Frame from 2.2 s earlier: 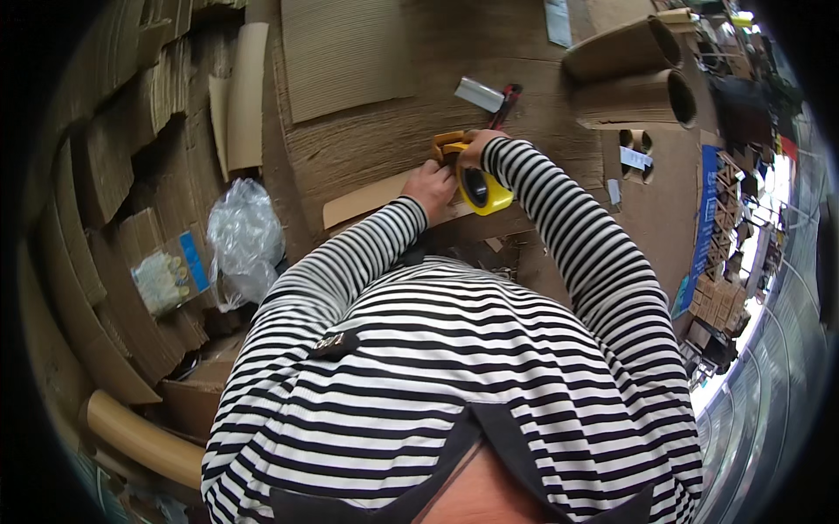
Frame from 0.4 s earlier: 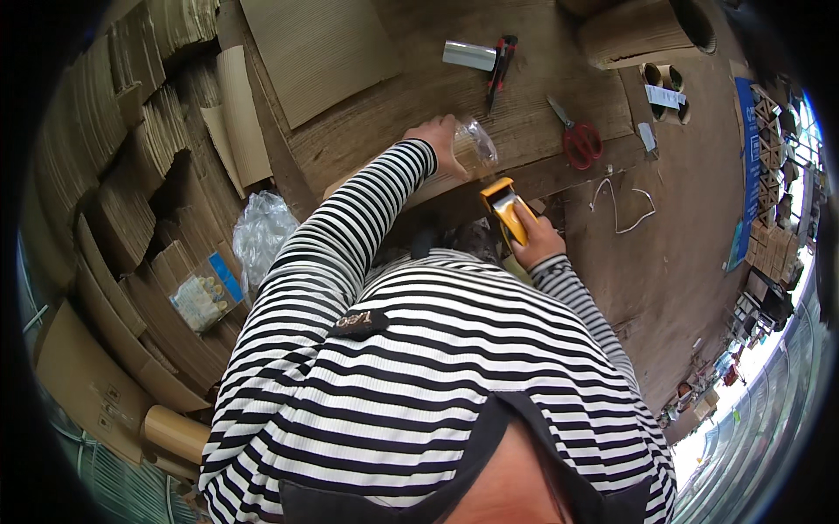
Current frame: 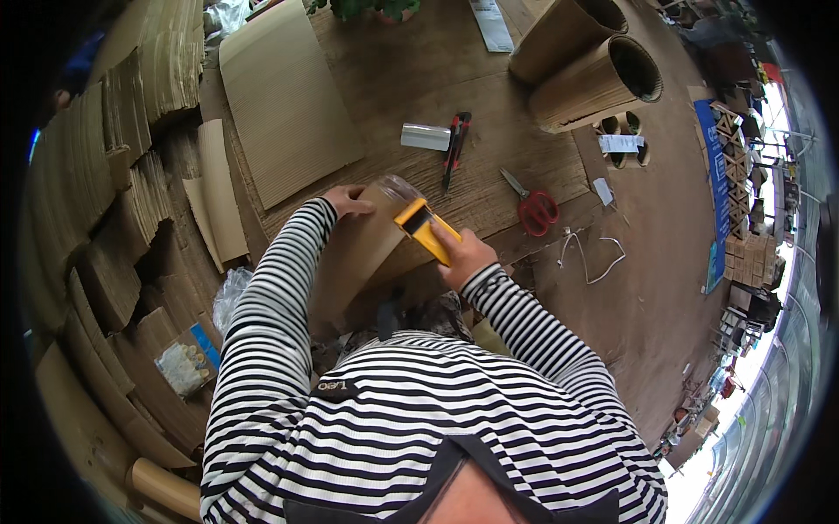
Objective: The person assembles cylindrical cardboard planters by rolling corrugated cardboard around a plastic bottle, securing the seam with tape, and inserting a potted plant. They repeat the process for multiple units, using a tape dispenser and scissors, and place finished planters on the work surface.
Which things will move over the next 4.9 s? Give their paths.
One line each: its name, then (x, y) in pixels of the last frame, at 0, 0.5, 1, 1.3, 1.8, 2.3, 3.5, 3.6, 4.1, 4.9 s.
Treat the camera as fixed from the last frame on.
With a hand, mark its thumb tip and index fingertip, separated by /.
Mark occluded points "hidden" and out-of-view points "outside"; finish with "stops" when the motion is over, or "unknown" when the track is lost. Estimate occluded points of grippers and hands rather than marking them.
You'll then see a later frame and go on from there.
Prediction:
yellow tape dispenser: (427, 232) (451, 236) (384, 185) (401, 201) (399, 199) (362, 202) (350, 179) (342, 173) (390, 223) (342, 194)
rolled cardboard tube: (361, 249) (364, 227) (328, 214) (311, 203) (318, 229) (328, 235) (287, 207) (284, 204) (329, 255) (288, 220)
left hand: (375, 209)/(369, 189) (386, 220)/(357, 164) (355, 185)/(329, 144) (354, 187)/(321, 140) (351, 189)/(346, 159) (361, 207)/(317, 162) (304, 184)/(275, 145) (300, 181)/(278, 143) (352, 228)/(334, 184) (288, 189)/(266, 157)
right hand: (442, 267)/(435, 224) (468, 271)/(452, 225) (398, 216)/(388, 172) (416, 234)/(403, 189) (418, 223)/(405, 189) (394, 234)/(375, 194) (369, 203)/(356, 175) (364, 197)/(350, 169) (408, 255)/(393, 213) (361, 222)/(347, 189)

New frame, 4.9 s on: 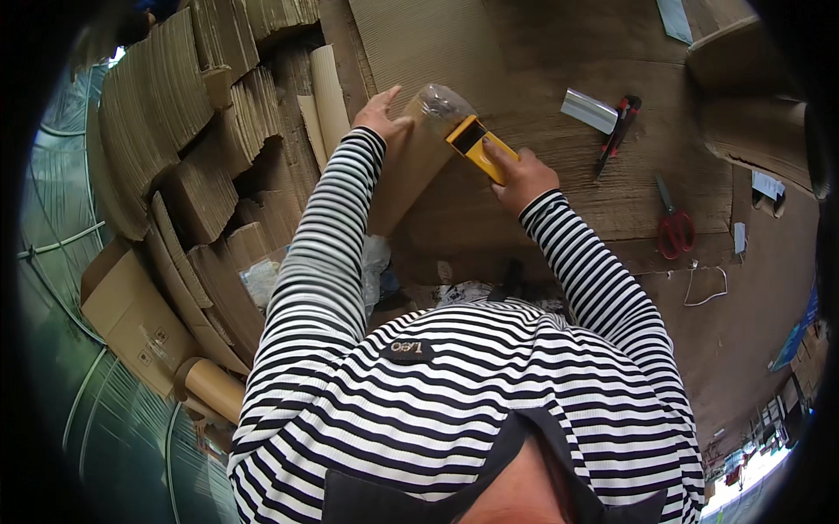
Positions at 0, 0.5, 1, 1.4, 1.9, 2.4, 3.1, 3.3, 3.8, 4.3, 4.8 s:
yellow tape dispenser: (481, 149) (530, 191) (471, 125) (578, 232) (601, 225) (588, 233) (583, 280) (577, 315) (541, 295) (556, 248) (594, 220)
rolled cardboard tube: (413, 160) (421, 151) (408, 151) (447, 192) (472, 207) (472, 211) (484, 185) (485, 181) (470, 211) (469, 245) (472, 236)
left hand: (418, 128)/(396, 87) (439, 143)/(412, 85) (428, 124)/(417, 80) (472, 176)/(466, 116) (511, 247)/(505, 180) (514, 243)/(508, 178) (531, 198)/(527, 139) (535, 192)/(528, 136) (527, 238)/(523, 182) (512, 276)/(491, 219) (526, 258)/(519, 195)
right hand: (496, 185)/(488, 146) (543, 220)/(533, 180) (482, 144)/(482, 129) (583, 257)/(585, 227) (611, 254)/(611, 215) (605, 259)/(587, 223) (590, 284)/(592, 251) (580, 322)/(580, 289) (553, 303)/(539, 272) (570, 244)/(545, 231) (597, 223)/(584, 191)

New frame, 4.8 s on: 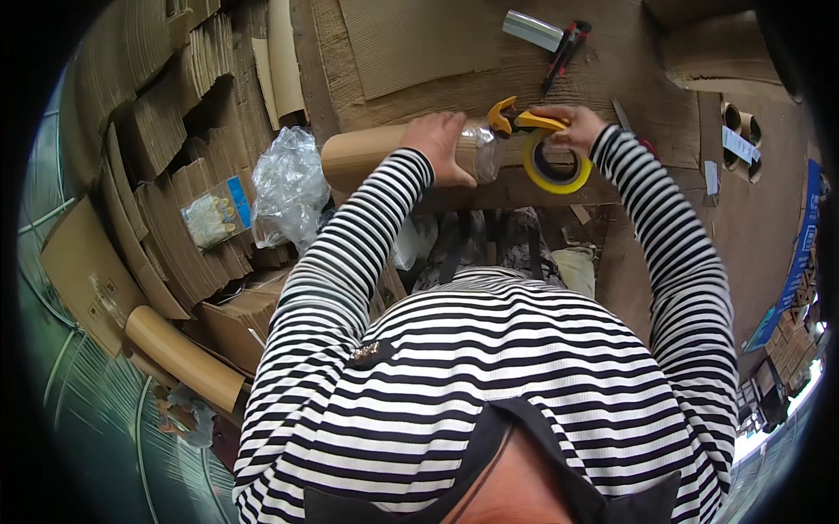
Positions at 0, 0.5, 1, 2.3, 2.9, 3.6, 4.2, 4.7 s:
yellow tape dispenser: (544, 141) (487, 240) (503, 242) (615, 219) (630, 207) (634, 203) (657, 191) (608, 132)
rolled cardboard tube: (409, 156) (421, 144) (403, 119) (588, 48) (672, 46) (642, 33) (472, 112) (511, 181)
left hand: (469, 179)/(460, 114) (463, 159)/(460, 102) (443, 132)/(432, 83) outside (694, 4)/outside outside (417, 90)/(417, 60) (475, 196)/(491, 152)
right hand: (548, 143)/(532, 113) (488, 233)/(482, 209) (509, 257)/(508, 225) (613, 243)/(620, 212) (630, 229)/(630, 195) (637, 227)/(637, 192) (670, 207)/(664, 167) (640, 158)/(628, 85)

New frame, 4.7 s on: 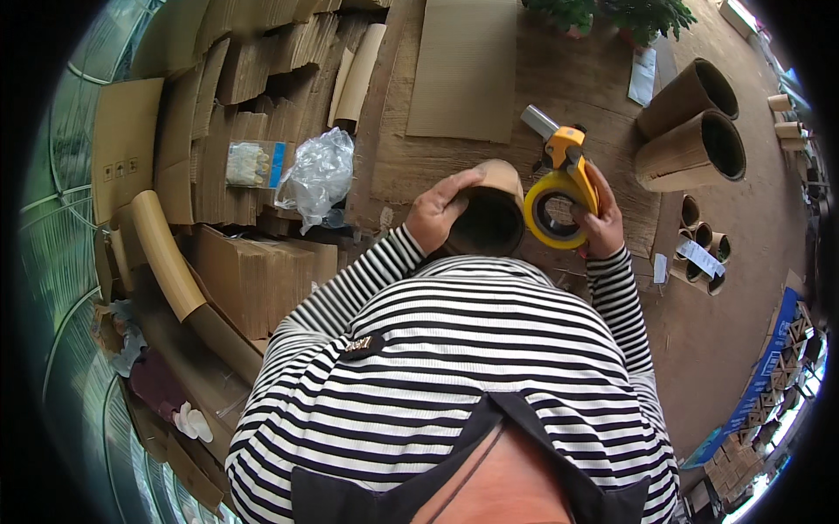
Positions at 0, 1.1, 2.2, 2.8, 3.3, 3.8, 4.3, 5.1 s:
yellow tape dispenser: (562, 191) (545, 237) (506, 229) (465, 210) (430, 222) (479, 240) (566, 261) (609, 266)
rolled cardboard tube: (488, 210) (477, 222) (469, 213) (430, 215) (391, 232) (392, 228) (415, 181) (645, 103)
left hand: (461, 204)/(480, 177) (397, 183)/(398, 193) (427, 245)/(422, 229) (403, 237)/(400, 214) (369, 258)/(372, 222) (368, 250)/(371, 215) (382, 150)/(388, 143) (640, 63)/(643, 62)
right hand: (580, 210)/(587, 165) (566, 255)/(553, 216) (510, 233)/(490, 201) (479, 209)/(453, 182) (442, 217)/(419, 202) (490, 231)/(475, 225) (567, 267)/(575, 237) (600, 281)/(612, 262)

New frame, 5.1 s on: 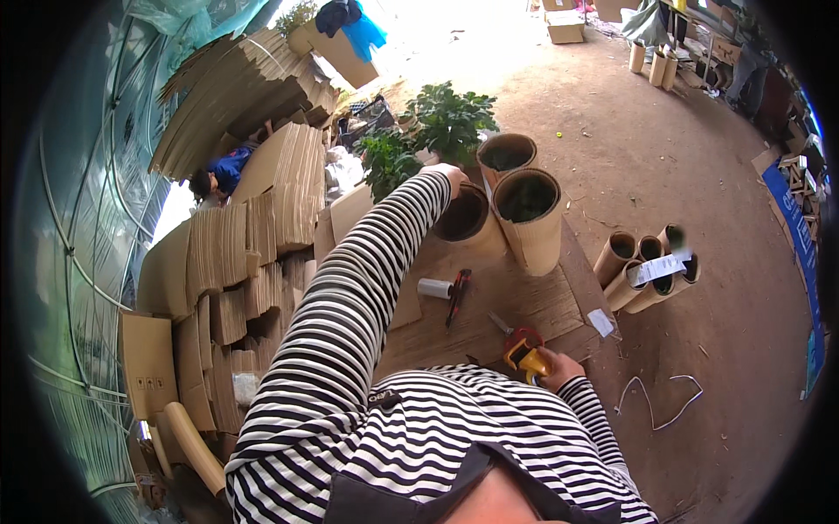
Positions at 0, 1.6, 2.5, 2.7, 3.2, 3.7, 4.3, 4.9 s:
yellow tape dispenser: (528, 359) (554, 327) stops
flat corrugated cardboard sheet: (359, 223) (374, 256) (377, 270) (377, 266) (393, 292) stops
leafy potted plant: (391, 168) (391, 168) (391, 168) (391, 168) (414, 170) (413, 194) (369, 236) (354, 339)
left hand: (458, 191)/(463, 185) (400, 331)/(394, 319) (396, 376)/(392, 365) (392, 336)/(385, 324) (387, 312)/(372, 298) (386, 315)/(371, 300) (384, 309)/(369, 294) (383, 391)/(380, 375)
right hand: (537, 374)/(541, 352) (504, 374)/(504, 351) (429, 360)/(424, 349) (435, 359)/(432, 353) (472, 174)/(474, 172) (456, 173)/(461, 164) (424, 216)/(436, 213) (434, 325)/(458, 310)

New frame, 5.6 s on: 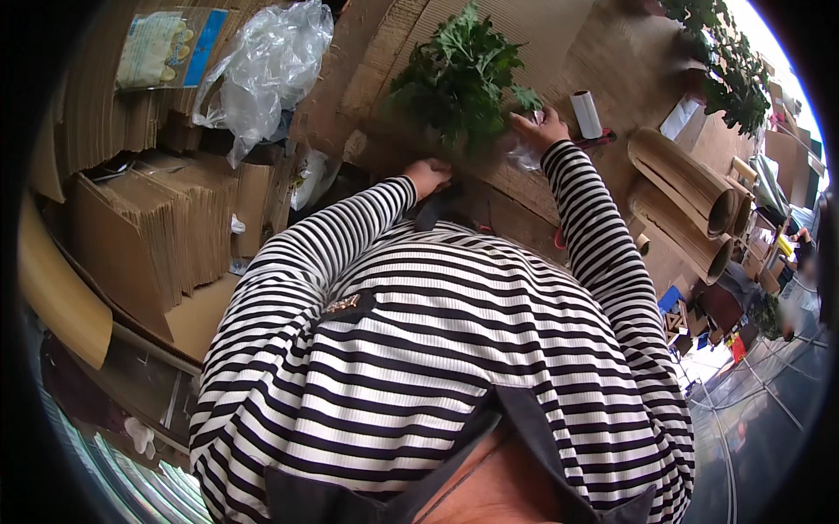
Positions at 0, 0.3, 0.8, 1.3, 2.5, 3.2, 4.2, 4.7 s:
flat corrugated cardboard sheet: (511, 33) (515, 24) outside (537, 19) (511, 36) (516, 35) (516, 6) (521, 6)
leafy potted plant: (469, 89) (465, 90) (465, 93) (463, 106) (460, 125) (475, 118) (462, 102) (468, 95)
left hand: (449, 172)/(451, 169) (451, 148)/(455, 145) (462, 136)/(461, 133) (463, 142)/(462, 134) (457, 152)/(474, 147) (502, 178)/(509, 187) (410, 135)/(393, 118) (458, 142)/(460, 114)
right hand: (510, 118)/(547, 112) (505, 119)/(541, 101) (516, 116)/(547, 94) (517, 121)/(548, 99) (512, 139)/(537, 111) (512, 153)/(522, 118) (519, 156)/(535, 108) (520, 157)/(536, 105)

